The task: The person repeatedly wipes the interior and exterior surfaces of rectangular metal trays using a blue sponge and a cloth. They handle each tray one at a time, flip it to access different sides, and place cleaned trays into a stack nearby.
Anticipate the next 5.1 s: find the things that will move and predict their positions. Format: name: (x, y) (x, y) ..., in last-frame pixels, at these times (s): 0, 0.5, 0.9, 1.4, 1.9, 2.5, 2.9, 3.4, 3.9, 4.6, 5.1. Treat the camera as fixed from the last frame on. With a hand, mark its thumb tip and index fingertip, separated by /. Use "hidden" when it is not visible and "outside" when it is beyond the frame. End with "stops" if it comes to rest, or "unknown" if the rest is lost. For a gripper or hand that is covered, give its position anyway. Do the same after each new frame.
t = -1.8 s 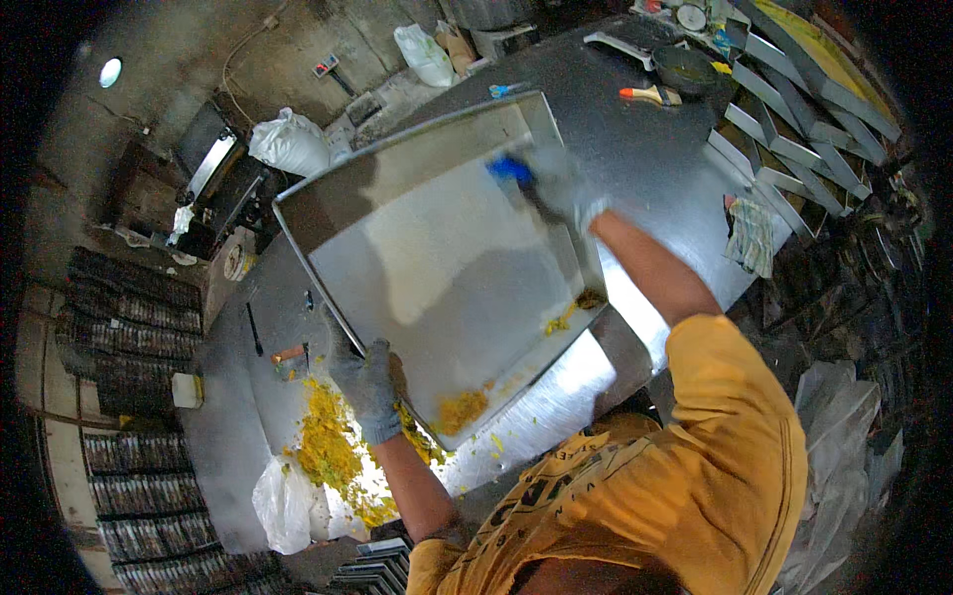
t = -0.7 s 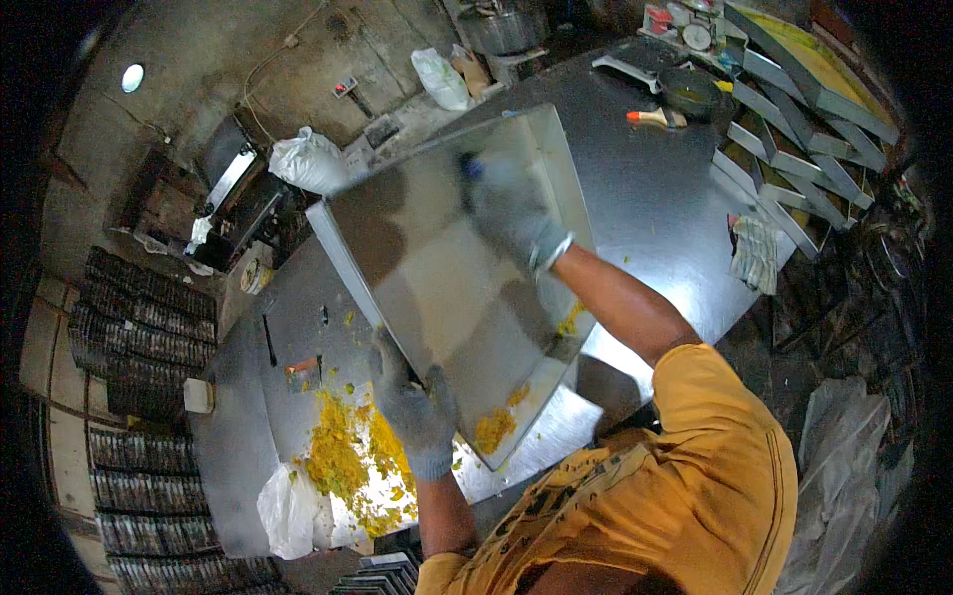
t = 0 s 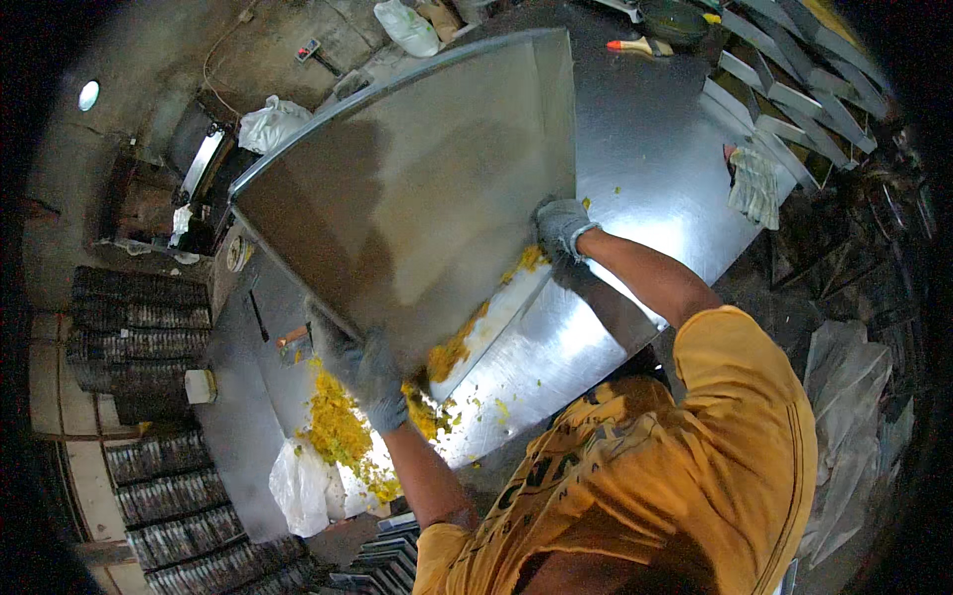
rectangular metal tray: (424, 208) (410, 193) (419, 186) (429, 173) (455, 198) (437, 162) (406, 199) (505, 244) (388, 164) (418, 193) (468, 199)
blue plastic scraper: hidden hidden (573, 242) (575, 236) (577, 229) (573, 231) (526, 258) (533, 252) (540, 247) (557, 216) (582, 222)
left hand: (378, 317)/(317, 296) (372, 305)/(325, 285) (381, 296)/(336, 272) (371, 288)/(312, 265) (374, 312)/(333, 288) (371, 286)/(330, 262) (363, 319)/(325, 307) (493, 303)/(485, 278) (330, 267)/(313, 265) (361, 334)/(341, 311) (448, 350)/(405, 316)
right hand: (542, 233)/(546, 233) (523, 242)/(524, 243) (542, 220)/(544, 216) (527, 223)/(528, 222) (535, 205)/(530, 201) (518, 220)/(523, 216) (478, 258)/(478, 261) (531, 289)/(525, 294) (532, 271)/(538, 269) (547, 197)/(551, 201) (588, 250)/(588, 247)

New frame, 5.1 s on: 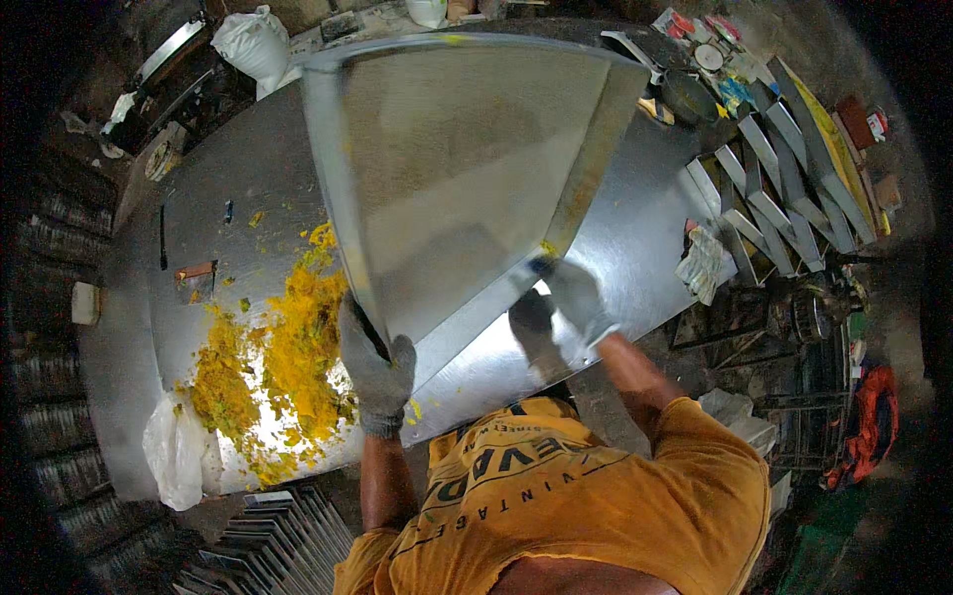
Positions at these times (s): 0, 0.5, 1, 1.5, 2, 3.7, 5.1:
rectangular metal tray: (462, 186) (528, 166) (557, 142) (477, 134) (473, 136) (541, 215) (430, 247)
blue plastic scraper: (540, 240) (555, 252) (569, 263) (558, 247) (544, 227) (485, 297) (551, 220)
left hand: (391, 343)/(350, 293) (426, 340)/(394, 278) (428, 314)/(393, 242) (401, 278)/(354, 225) (388, 273)/(340, 228) (453, 277)/(433, 231) (332, 284)/(286, 245)
right hand: (538, 271)/(537, 267) (527, 268)/(532, 269) (534, 235)/(537, 234) (491, 270)/(488, 263) (508, 196)/(503, 192) (487, 275)/(475, 259) (551, 223)/(551, 218)

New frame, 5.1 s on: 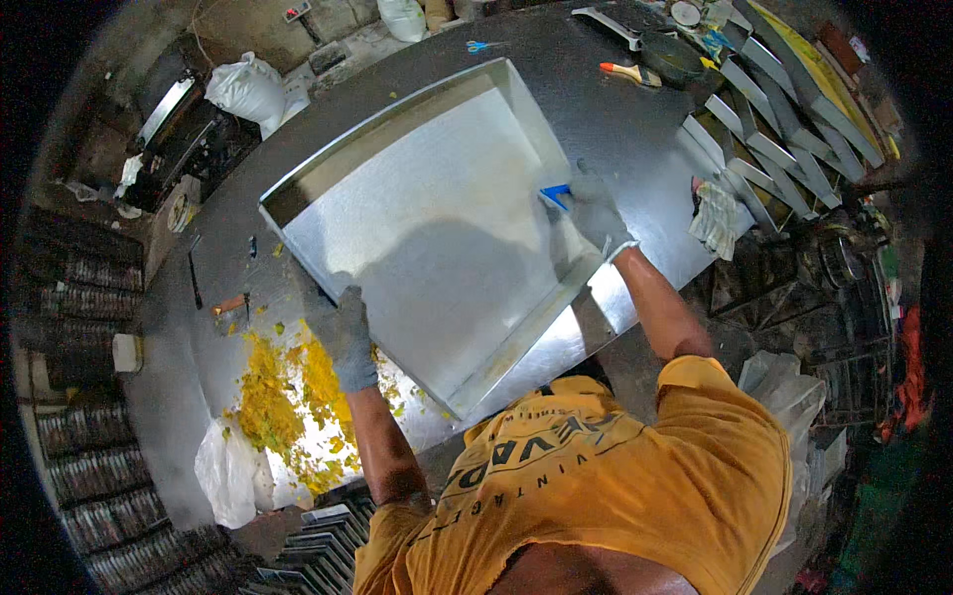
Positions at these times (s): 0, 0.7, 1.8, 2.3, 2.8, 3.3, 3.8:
rectangular metal tray: (435, 238) (427, 216) (404, 190) (420, 185) (429, 138) (465, 96) (519, 105)
blue plastic scraper: (555, 196) hidden (621, 335) (621, 335) (621, 335) hidden hidden
striped wiping cloth: (716, 217) (716, 217) (716, 217) (716, 217) (716, 217) (627, 169) (654, 101)
left hand: (348, 285)/(302, 256) (330, 266)/(285, 234) (308, 266)/(260, 249) (331, 242)/(276, 220) (336, 202)/(245, 194) (374, 141)/(370, 145) (464, 110)/(417, 122)
right hand: (550, 197)/(550, 193) (471, 353)/(467, 344) (613, 318)/(616, 273) (531, 250)/(533, 226) (551, 238)/(544, 228) (605, 193)/(610, 182) (631, 133)/(615, 132)

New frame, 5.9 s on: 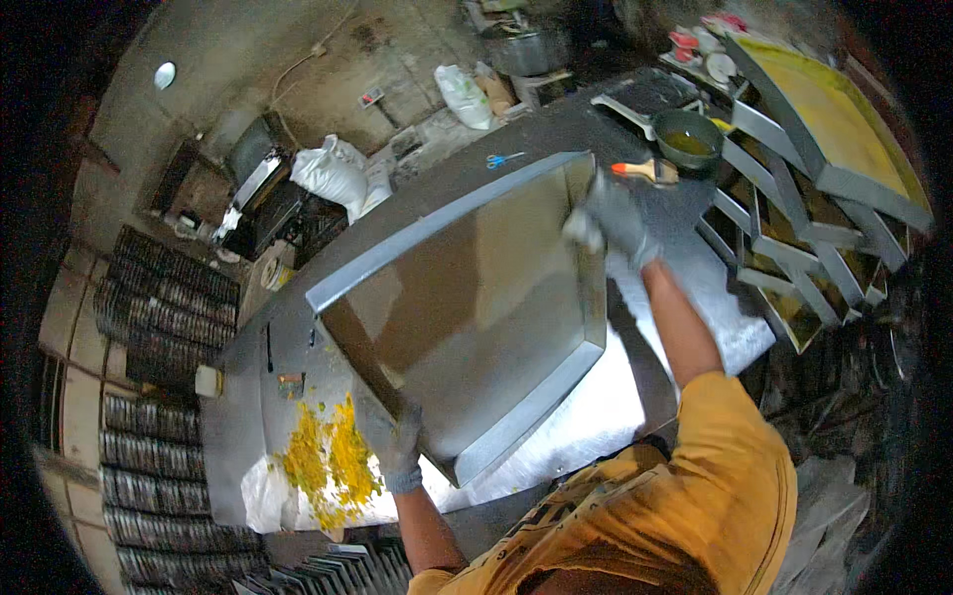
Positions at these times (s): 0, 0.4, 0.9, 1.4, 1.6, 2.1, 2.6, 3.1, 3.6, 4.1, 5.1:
rectangular metal tray: (469, 312) (466, 274) (491, 301) (468, 302) (514, 296) (514, 294) (473, 305) (465, 256) (465, 242) (476, 343) (372, 315)
striped wiping cloth: (585, 226) (612, 204) (593, 154) (504, 337) (436, 300) (598, 182) (486, 442) (499, 421) (538, 333) (578, 337) (503, 414)
left hand: (412, 400)/(360, 378) (347, 438)/(311, 386) (418, 405)/(383, 380) (412, 354)/(388, 348) (480, 359)/(434, 338) (502, 375)/(425, 333) (421, 356)/(396, 333) (449, 360)/(402, 335) (424, 373)/(386, 341) (457, 468)/(415, 442) (351, 449)/(335, 450)
right hand: (576, 213)/(575, 210) (603, 206)/(601, 195) (591, 160)/(594, 140) (521, 375)/(509, 352) (439, 336)/(425, 311) (586, 176)/(596, 169) (514, 413)/(501, 411) (516, 396)/(504, 400) (540, 309)/(538, 295) (581, 323)/(590, 317) (503, 368)/(503, 346)

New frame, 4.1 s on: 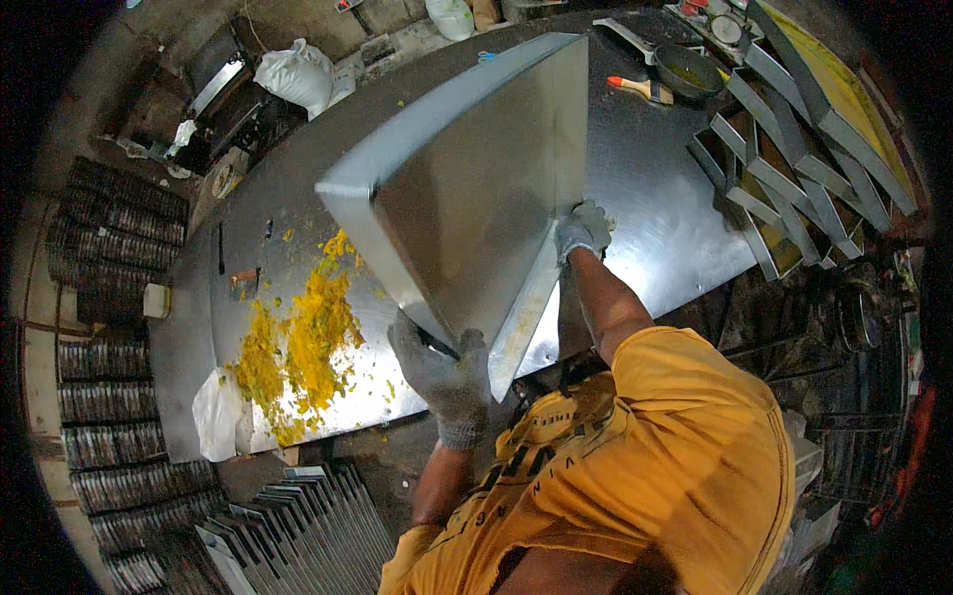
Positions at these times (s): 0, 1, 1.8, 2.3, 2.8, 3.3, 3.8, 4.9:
rectangular metal tray: (476, 208) (335, 187) (374, 182) (387, 183) (320, 243) (234, 506) outside outside
striped wiping cloth: (573, 223) (524, 266) (539, 264) (550, 263) (538, 277) (429, 365) (457, 526) outside
left hand: (466, 333)/(417, 300) (327, 326)/(307, 331) (631, 125)/(637, 101) (533, 304)/(517, 277) (408, 325)/(407, 308) (305, 487)/(290, 465) (499, 593)/outside outside
right hand: (574, 213)/(583, 210) (512, 230)/(511, 208) (561, 229)/(570, 198) (539, 218)/(544, 177) (520, 237)/(518, 214) (386, 361)/(385, 363) (428, 556)/(435, 553) outside

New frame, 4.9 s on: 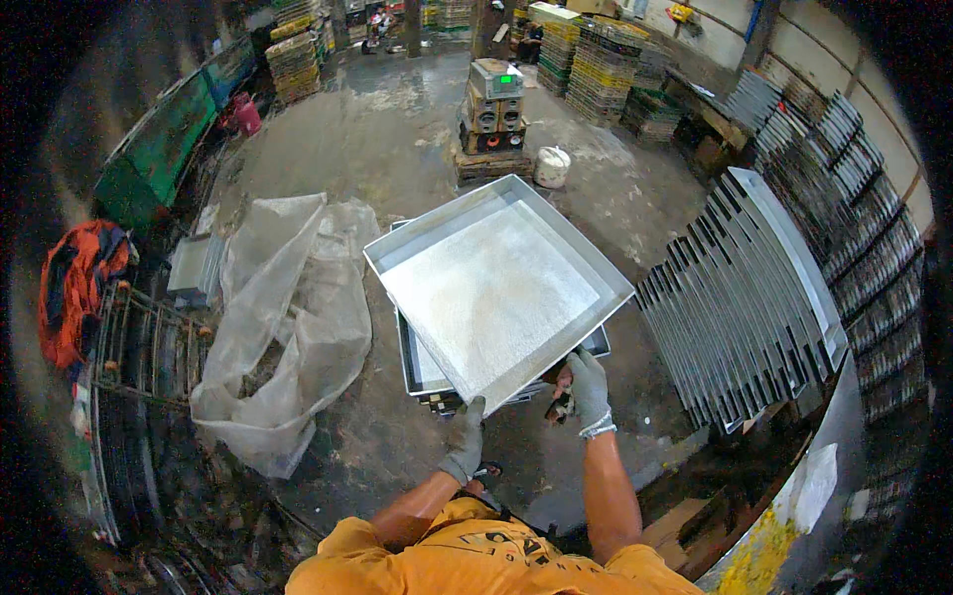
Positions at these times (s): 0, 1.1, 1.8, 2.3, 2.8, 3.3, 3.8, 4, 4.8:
rectangular metal tray: (499, 290) (499, 309) (499, 309) (499, 309) (499, 309) (499, 309) (499, 309) (499, 309) hidden
striped wiping cloth: (561, 396) outside outside hidden hidden outside outside outside hidden
left hand: (479, 404)/(487, 405) outside outside outside outside outside outside outside outside
right hand: (576, 356)/(569, 362) outside outside unknown

